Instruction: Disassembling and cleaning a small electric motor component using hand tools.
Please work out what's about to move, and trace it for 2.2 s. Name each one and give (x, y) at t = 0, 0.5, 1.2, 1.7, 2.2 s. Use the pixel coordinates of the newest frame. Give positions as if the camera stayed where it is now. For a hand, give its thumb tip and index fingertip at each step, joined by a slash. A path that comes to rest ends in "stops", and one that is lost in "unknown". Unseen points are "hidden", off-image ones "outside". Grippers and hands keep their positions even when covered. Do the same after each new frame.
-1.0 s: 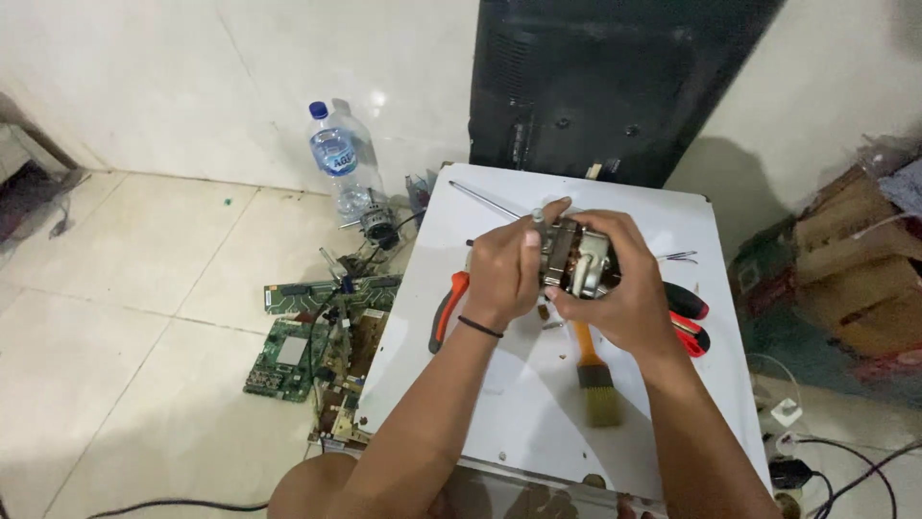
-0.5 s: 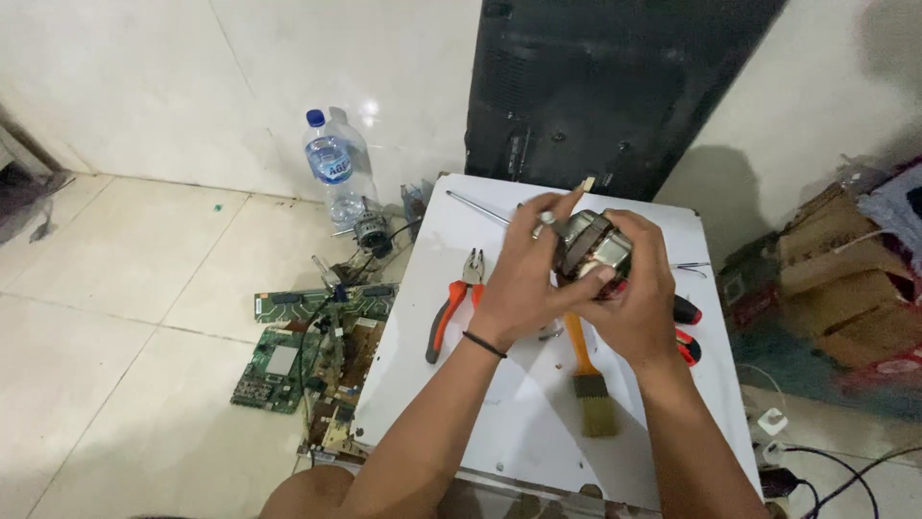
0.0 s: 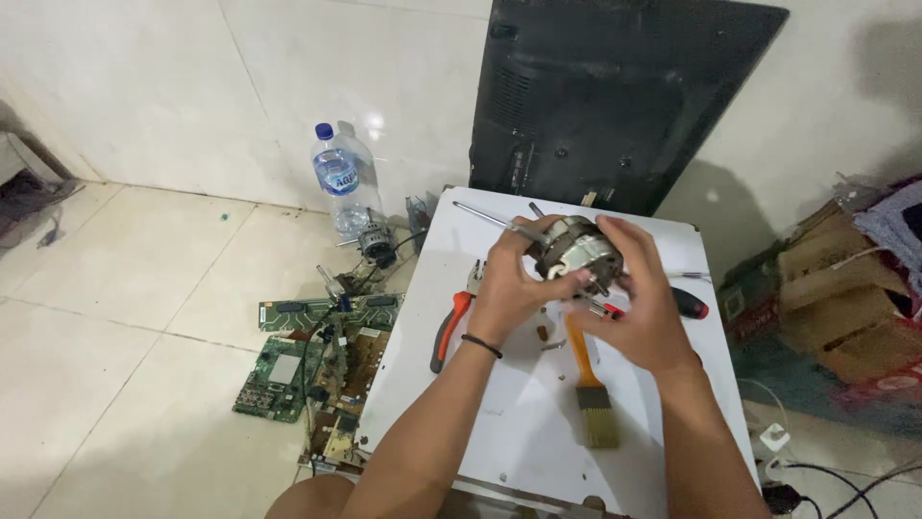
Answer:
left hand: (587, 277)/(560, 224) (586, 277)/(564, 217) (572, 249)/(561, 225) (544, 237)/(557, 230) (553, 243)/(565, 233)
right hand: (561, 311)/(600, 220) (591, 258)/(600, 221) (582, 262)/(595, 221) (572, 267)/(585, 228) (569, 271)/(587, 236)

